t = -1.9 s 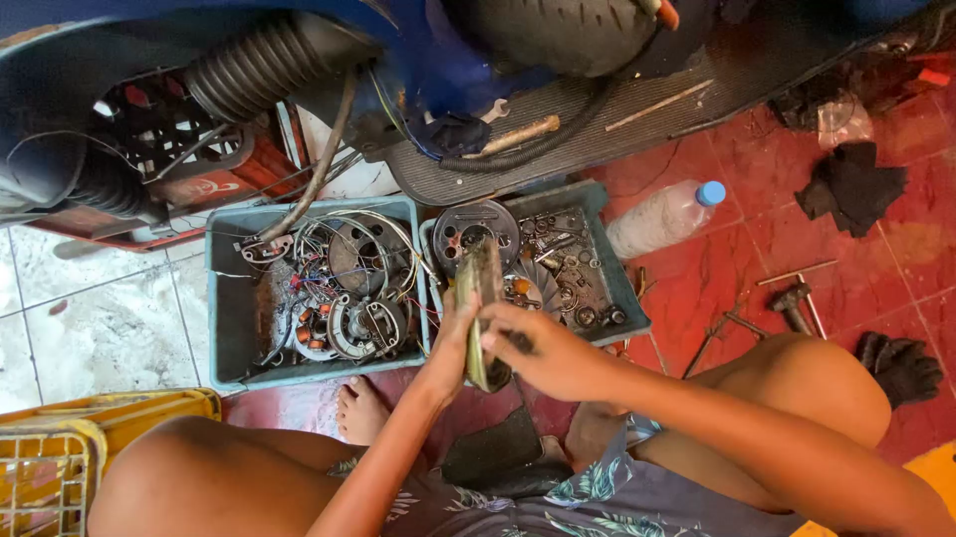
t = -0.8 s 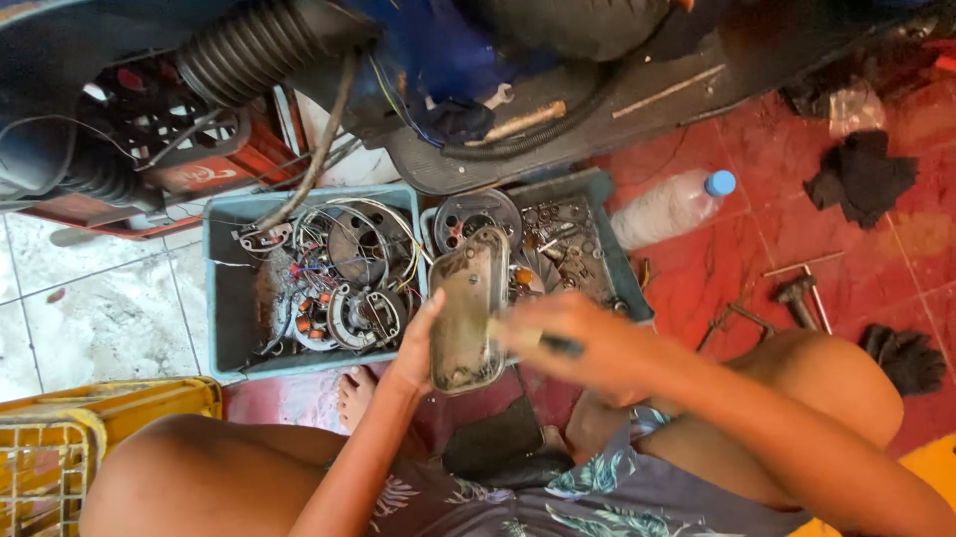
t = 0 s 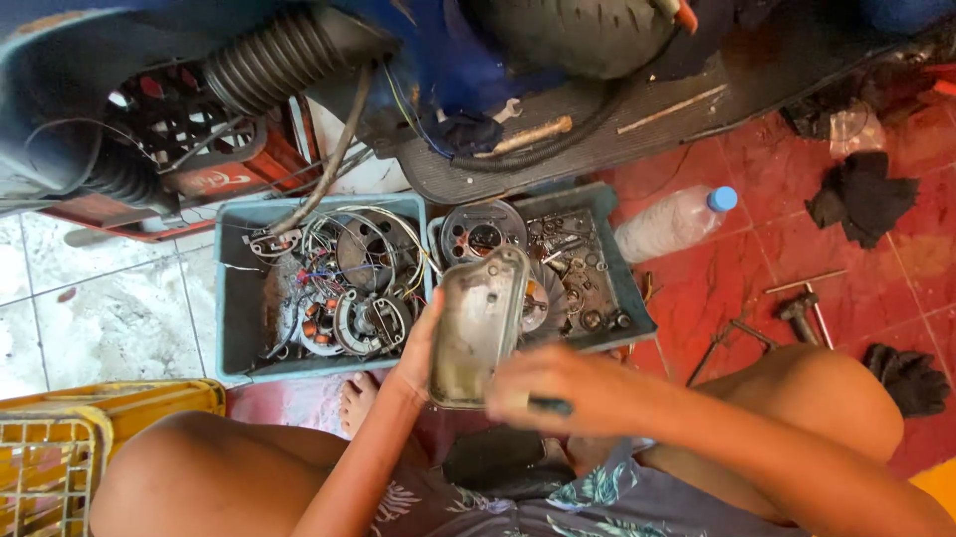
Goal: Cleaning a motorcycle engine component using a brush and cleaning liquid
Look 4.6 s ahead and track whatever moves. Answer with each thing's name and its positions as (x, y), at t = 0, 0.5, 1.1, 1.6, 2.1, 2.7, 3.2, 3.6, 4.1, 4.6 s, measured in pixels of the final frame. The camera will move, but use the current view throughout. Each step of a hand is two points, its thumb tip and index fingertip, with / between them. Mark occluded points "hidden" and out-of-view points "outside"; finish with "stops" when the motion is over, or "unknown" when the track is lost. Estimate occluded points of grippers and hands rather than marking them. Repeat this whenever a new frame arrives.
paintbrush with black-tipped handle: (511, 398) (536, 323) (523, 363) (509, 367) (546, 300) (536, 347) (537, 335) (521, 383) (551, 301) (558, 297)
left hand: (438, 286)/(485, 290) (495, 290)/(477, 290) (463, 310)/(462, 301) (495, 314)/(502, 289) (493, 314)/(504, 282) (485, 306)/(497, 278) (473, 294)/(467, 283) (446, 282)/(488, 284) (445, 284)/(508, 294) (495, 291)/(501, 289)
right hand: (493, 413)/(485, 422) (523, 333)/(520, 335) (511, 376)/(499, 379) (502, 378)/(503, 392) (532, 299)/(540, 302) (524, 359)/(529, 363) (535, 355)/(537, 353) (502, 394)/(496, 395) (552, 315)/(537, 303) (540, 313)/(537, 295)

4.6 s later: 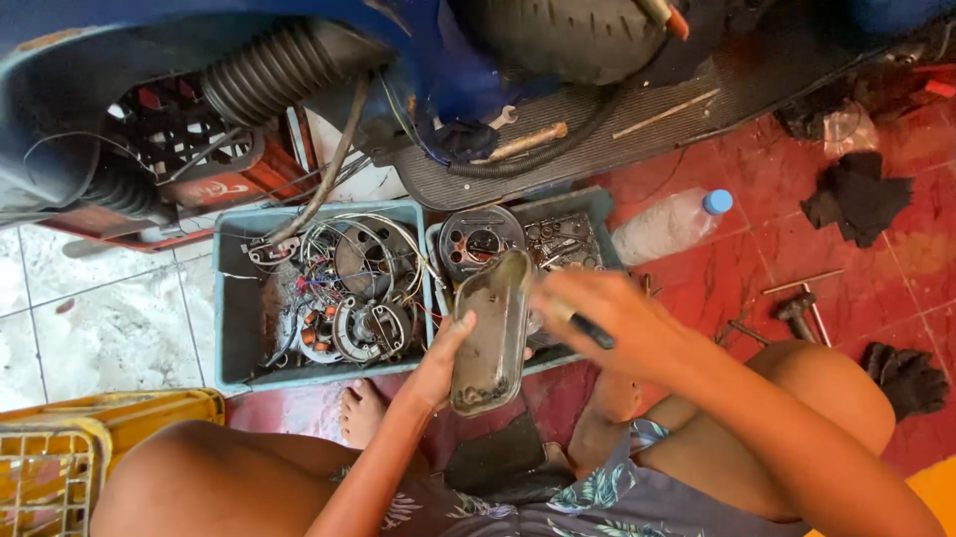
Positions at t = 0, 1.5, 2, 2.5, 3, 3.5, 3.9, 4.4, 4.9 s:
metal engine cover: (490, 334) (489, 354) (488, 349) (489, 344) (489, 348) (497, 350) (490, 345) (499, 349) (498, 349)
paintbrush with black-tipped handle: (556, 304) (504, 386) (525, 333) (511, 404) (523, 360) (527, 339) (525, 363) (538, 327) (531, 380)
left hand: (493, 299)/(499, 297) (431, 320)/(480, 322) (428, 307)/(500, 292) (453, 313)/(510, 305) (437, 311)/(504, 295) (453, 316)/(507, 306) (444, 306)/(504, 295) (459, 313)/(517, 305) (453, 311)/(506, 306)
right hand: (538, 321)/(535, 303) (496, 396)/(483, 397) (513, 337)/(514, 334) (509, 411)/(495, 414) (518, 382)/(503, 379) (519, 351)/(504, 346) (515, 383)/(510, 390) (518, 330)/(525, 330) (513, 391)/(501, 403)

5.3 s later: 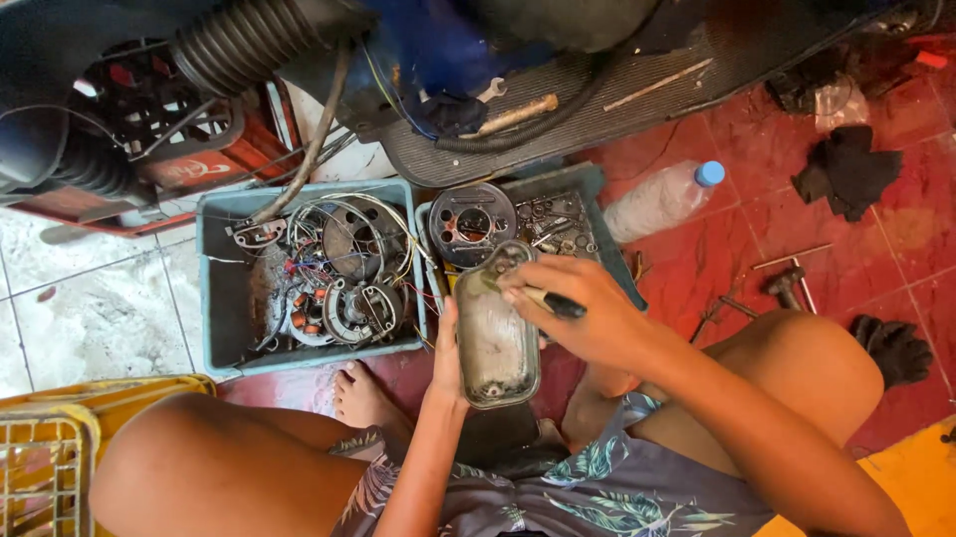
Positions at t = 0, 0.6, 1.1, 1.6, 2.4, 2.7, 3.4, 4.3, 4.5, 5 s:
metal engine cover: (496, 327) (490, 324) (487, 321) (487, 320) (479, 314) (484, 318) stops
paintbrush with black-tipped handle: (532, 294) (537, 289) (518, 368) (517, 305) (516, 333) (511, 362) (519, 363) (517, 326) (524, 303) (514, 354)
left hand: (447, 288)/(513, 280) (440, 290)/(509, 279) (444, 292)/(477, 290) (476, 291)/(480, 284) (463, 302)/(461, 290) (481, 291)/(469, 279) (493, 293)/(490, 278) (474, 304)/(477, 294) (473, 309)/(477, 305) (471, 304)/(474, 295)
right hand: (506, 304)/(500, 297) (525, 293)/(514, 277) (524, 382)/(523, 390) (513, 328)/(511, 319) (517, 353)/(522, 351) (519, 375)/(511, 375) (519, 385)/(520, 380) (515, 347)/(523, 350) (521, 331)/(526, 329) (519, 382)/(537, 369)

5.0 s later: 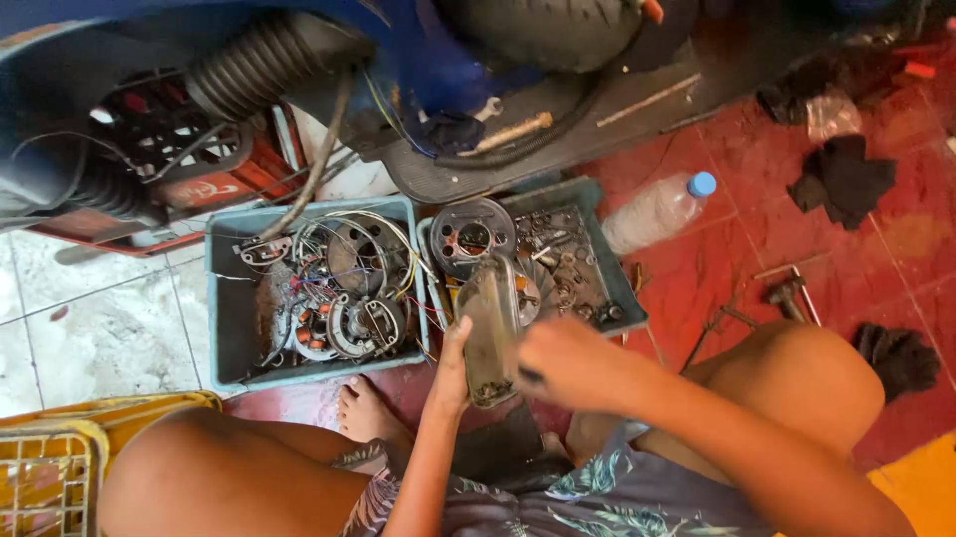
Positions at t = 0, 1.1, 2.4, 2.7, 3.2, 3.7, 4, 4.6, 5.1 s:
paintbrush with black-tipped handle: (512, 364) (516, 372) (517, 330) (518, 353) (516, 360) (525, 308) (532, 302) (533, 310) (521, 374)
left hand: (471, 316)/(474, 308) (459, 313)/(486, 308) (429, 304)/(473, 288) (443, 305)/(486, 300) (453, 307)/(492, 303) (474, 314)/(506, 307) (459, 322)/(495, 314) (485, 309)/(521, 306) (459, 309)/(496, 308)
right hand: (518, 392)/(535, 378) (526, 387)/(528, 389) (506, 343)/(495, 349) (517, 362)/(499, 374) (516, 377)/(513, 380) (520, 321)/(520, 329) (528, 310)/(525, 323) (533, 328)/(533, 328) (521, 390)/(517, 399)

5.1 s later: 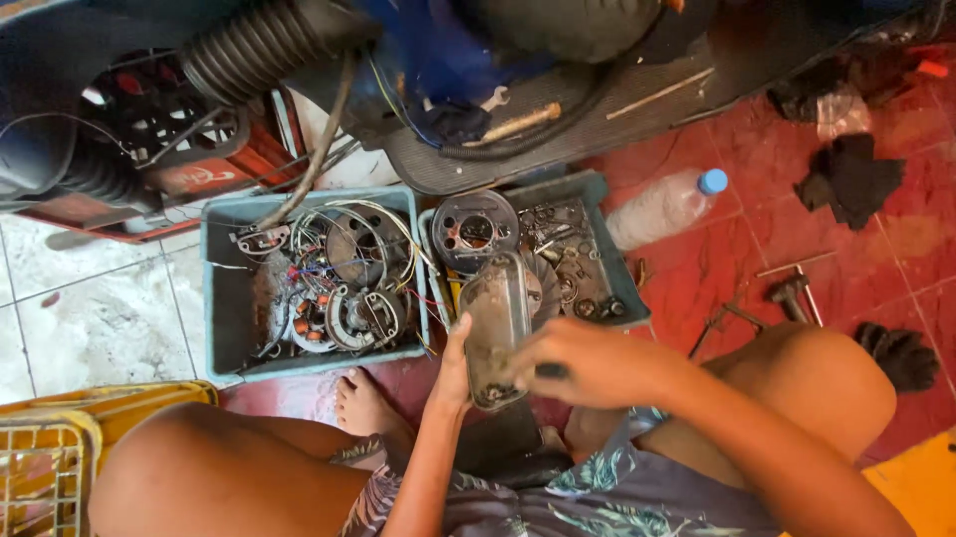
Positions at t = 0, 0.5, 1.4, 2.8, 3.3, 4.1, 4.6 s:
paintbrush with black-tipped handle: (526, 371) (535, 317) (536, 301) (517, 371) (511, 403) (519, 351) (532, 299)
left hand: (460, 302)/(497, 301) (481, 309)/(512, 304) (477, 318)/(460, 289) (455, 307)/(502, 299) (450, 307)/(511, 302) (456, 320)/(495, 311) (443, 303)/(492, 294)
right hand: (526, 388)/(522, 397) (525, 342)/(531, 337) (527, 313)/(528, 311) (517, 388)/(501, 397) (501, 422)/(489, 436) (506, 362)/(479, 365) (512, 326)/(491, 323)

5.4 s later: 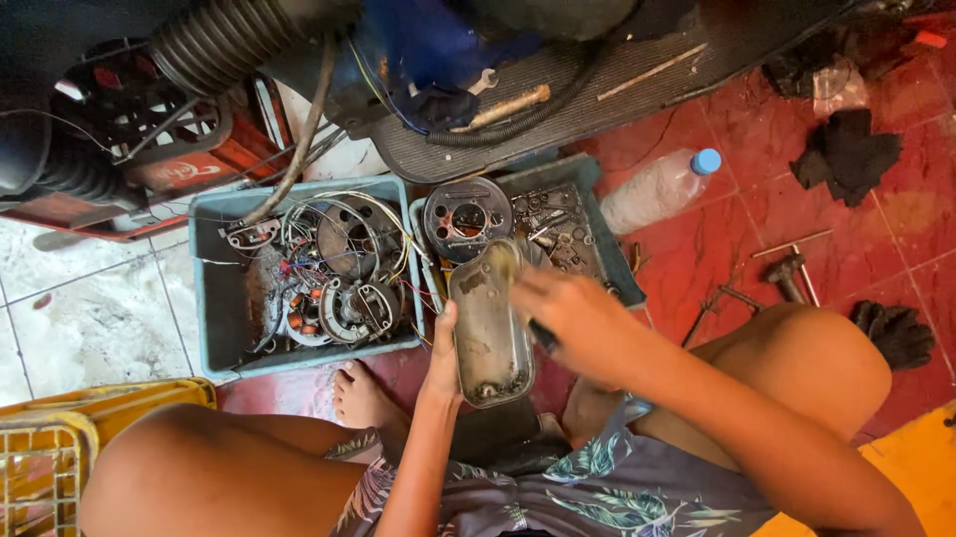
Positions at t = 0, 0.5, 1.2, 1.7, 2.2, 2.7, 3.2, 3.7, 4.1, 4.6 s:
metal engine cover: (490, 327) (505, 326) (499, 321) (487, 323) (487, 330) (470, 337) (475, 341) (465, 326) (459, 326) (459, 342)
paintbrush with black-tipped handle: (524, 301) (518, 372) (531, 303) (532, 354) (540, 289) (519, 367) (507, 376) (514, 357) (512, 378) (576, 272)
left hand: (449, 299)/(496, 289) (481, 310)/(469, 296) (483, 309)/(457, 287) (464, 311)/(465, 300) (459, 308)/(492, 304) (433, 297)/(487, 286) (434, 287)/(467, 284) (413, 303)/(482, 287) (408, 304)/(483, 282) (396, 312)/(463, 313)
right hand: (541, 319)/(508, 307) (513, 390)/(496, 381) (530, 330)/(519, 332) (529, 370)/(518, 375) (527, 301)/(500, 300) (502, 395)/(481, 397) (499, 391)/(481, 401) (512, 373)/(484, 364) (491, 392)/(476, 396) (554, 268)/(546, 259)

